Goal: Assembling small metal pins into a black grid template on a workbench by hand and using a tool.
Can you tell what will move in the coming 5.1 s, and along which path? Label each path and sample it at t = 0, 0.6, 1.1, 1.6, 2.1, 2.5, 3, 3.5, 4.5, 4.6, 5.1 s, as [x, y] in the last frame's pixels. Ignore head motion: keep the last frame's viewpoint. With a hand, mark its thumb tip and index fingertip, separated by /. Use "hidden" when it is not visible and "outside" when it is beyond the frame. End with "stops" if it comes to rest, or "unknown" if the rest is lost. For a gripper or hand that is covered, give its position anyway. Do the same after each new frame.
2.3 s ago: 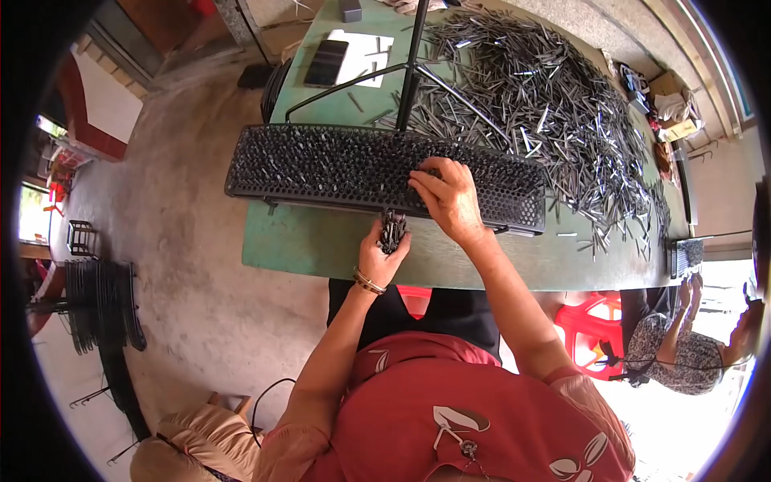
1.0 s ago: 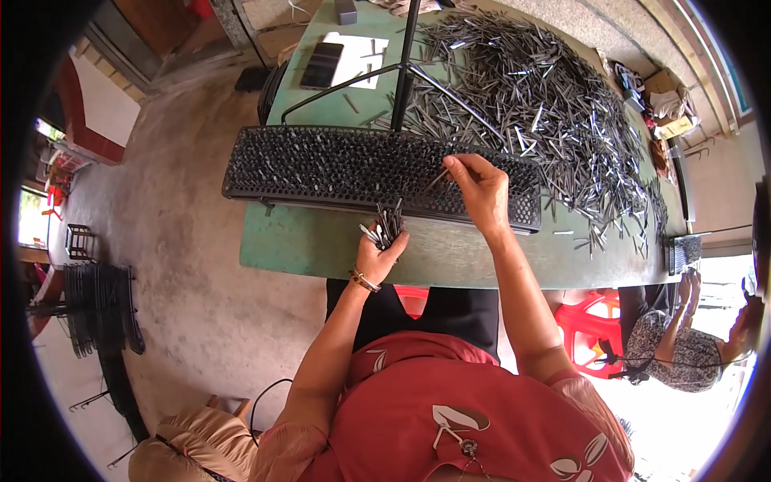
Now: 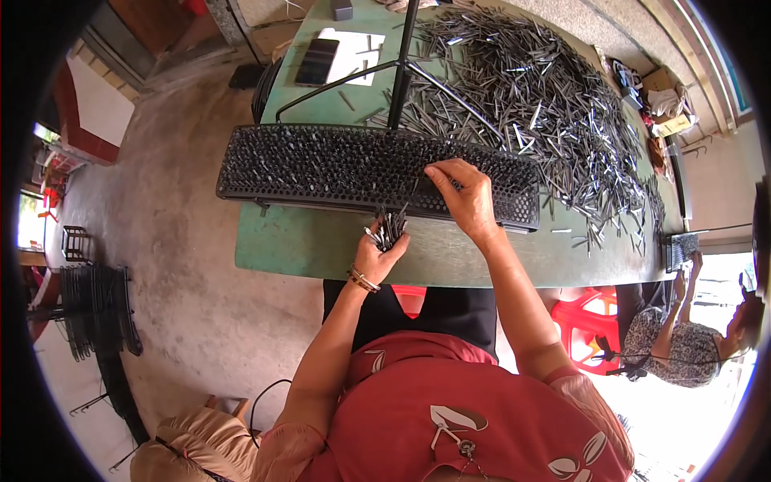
right hand: [433, 171]/[435, 167] [425, 184]/[424, 173] [422, 190]/[418, 178] [418, 183]/[421, 177] [421, 183]/[425, 177] [455, 175]/[458, 168] [446, 181]/[448, 174] [430, 191]/[431, 184] [423, 176]/[428, 175] [425, 171]/[427, 168] [425, 170]/[423, 165]

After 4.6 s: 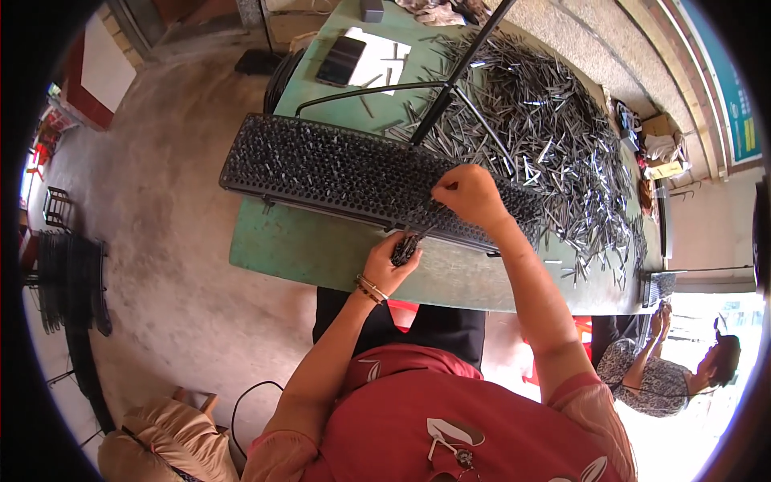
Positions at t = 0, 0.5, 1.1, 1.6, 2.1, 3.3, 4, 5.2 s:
right hand: [440, 192]/[442, 189] [441, 191]/[440, 186] [460, 218]/[458, 212] [449, 197]/[447, 193] [443, 193]/[442, 192] [442, 186]/[445, 185] [430, 244]/[426, 229] [444, 194]/[447, 176]

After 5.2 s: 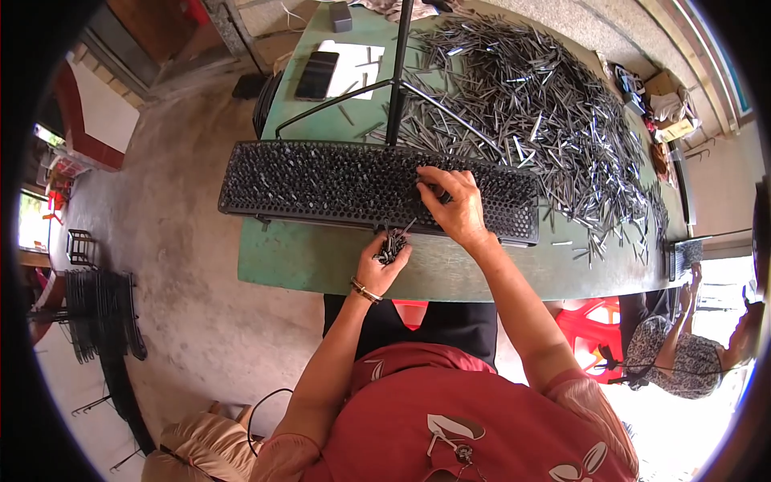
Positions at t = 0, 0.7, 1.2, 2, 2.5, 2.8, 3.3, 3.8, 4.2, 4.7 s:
right hand: [426, 189]/[423, 170] [425, 199]/[421, 188] [431, 212]/[430, 202] [415, 206]/[415, 197] [416, 205]/[415, 196] [407, 230]/[406, 218] [425, 196]/[425, 188] [418, 219]/[419, 199] [416, 244]/[412, 233] [442, 205]/[441, 197]

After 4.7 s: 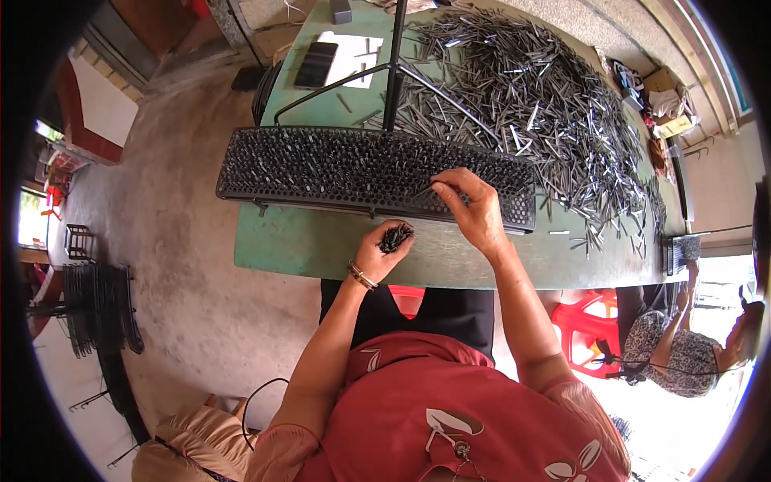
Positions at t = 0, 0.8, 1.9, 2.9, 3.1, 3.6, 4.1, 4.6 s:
bundle of metal pins: [394, 237] [397, 237] [397, 236] [415, 260] [422, 262] [426, 266] [411, 255] [419, 254]
few metal pins: hidden hidden hidden [460, 211] [462, 180] hidden hidden hidden
left hand: [411, 240]/[407, 230] [413, 239]/[407, 229] [412, 240]/[405, 228] [433, 257]/[436, 255] [441, 262]/[441, 259] [446, 265]/[445, 262] [427, 247]/[431, 240] [441, 250]/[436, 243]
right hand: [439, 188]/[438, 180] [424, 195]/[423, 185] [424, 195]/[426, 185] [468, 200]/[466, 196] [477, 170]/[475, 165] [469, 177]/[469, 169] [458, 208]/[452, 206] [460, 217]/[455, 213]

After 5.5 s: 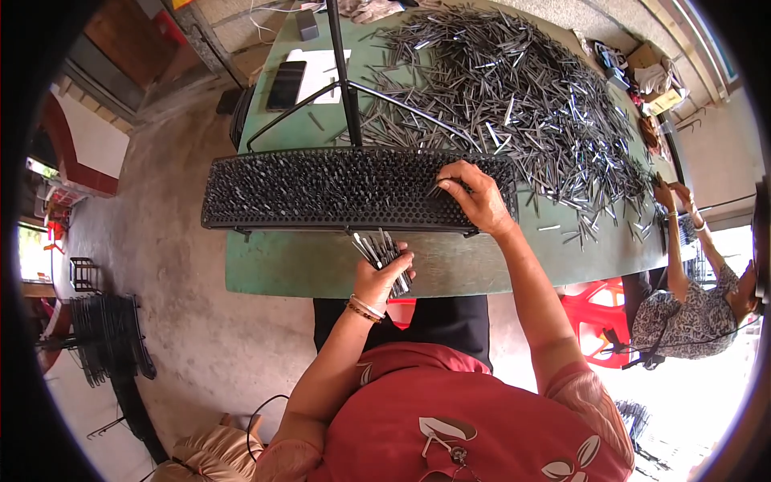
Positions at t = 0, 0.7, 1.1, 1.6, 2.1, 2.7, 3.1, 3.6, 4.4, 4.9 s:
bundle of metal pins: [385, 259] [392, 263] [394, 264] [400, 261] [382, 249] [377, 253] [377, 252] [391, 256] [414, 275] [418, 270]
left hand: [407, 257]/[402, 248] [413, 263]/[410, 254] [415, 264]/[412, 254] [423, 263]/[420, 254] [403, 245]/[398, 239] [395, 248]/[389, 244] [396, 247]/[391, 245] [408, 256]/[406, 252] [433, 274]/[437, 269] [439, 276]/[439, 270]
right hand: [444, 184]/[445, 177] [440, 187]/[438, 177] [438, 194]/[437, 184] [435, 193]/[433, 183] [444, 194]/[444, 184] [439, 194]/[439, 182] [443, 193]/[446, 183] [408, 240]/[407, 228] [429, 189]/[431, 174] [417, 232]/[418, 222]

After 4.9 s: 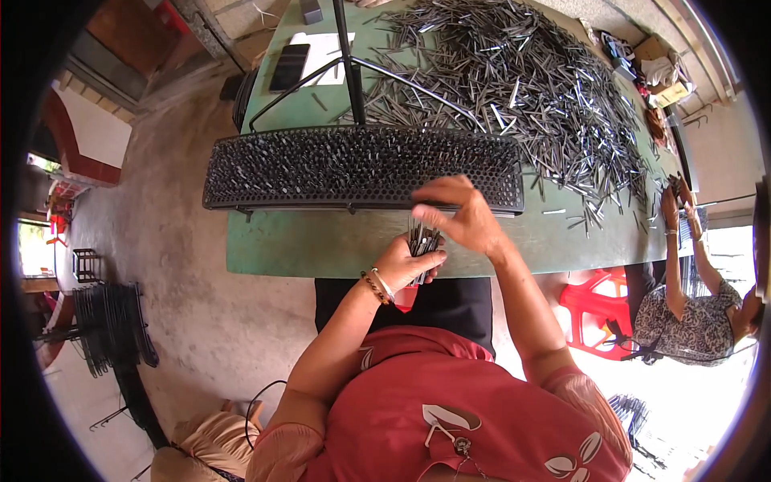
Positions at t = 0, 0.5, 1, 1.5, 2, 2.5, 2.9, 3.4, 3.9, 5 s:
left hand: [443, 256]/[443, 250] [446, 262]/[447, 254] [445, 264]/[447, 255] [438, 259]/[447, 249] [438, 260]/[447, 247] [440, 260]/[447, 250] [438, 258]/[444, 248] [432, 254]/[433, 247] [423, 250]/[428, 242] [423, 248]/[427, 239]
right hand: [421, 210]/[422, 200] [452, 161]/[452, 156] [446, 159]/[445, 153] [447, 166]/[445, 159] [445, 172]/[442, 164] [441, 182]/[435, 168] [445, 178]/[439, 164] [427, 227]/[425, 229] [425, 168]/[426, 155] [414, 182]/[408, 167]

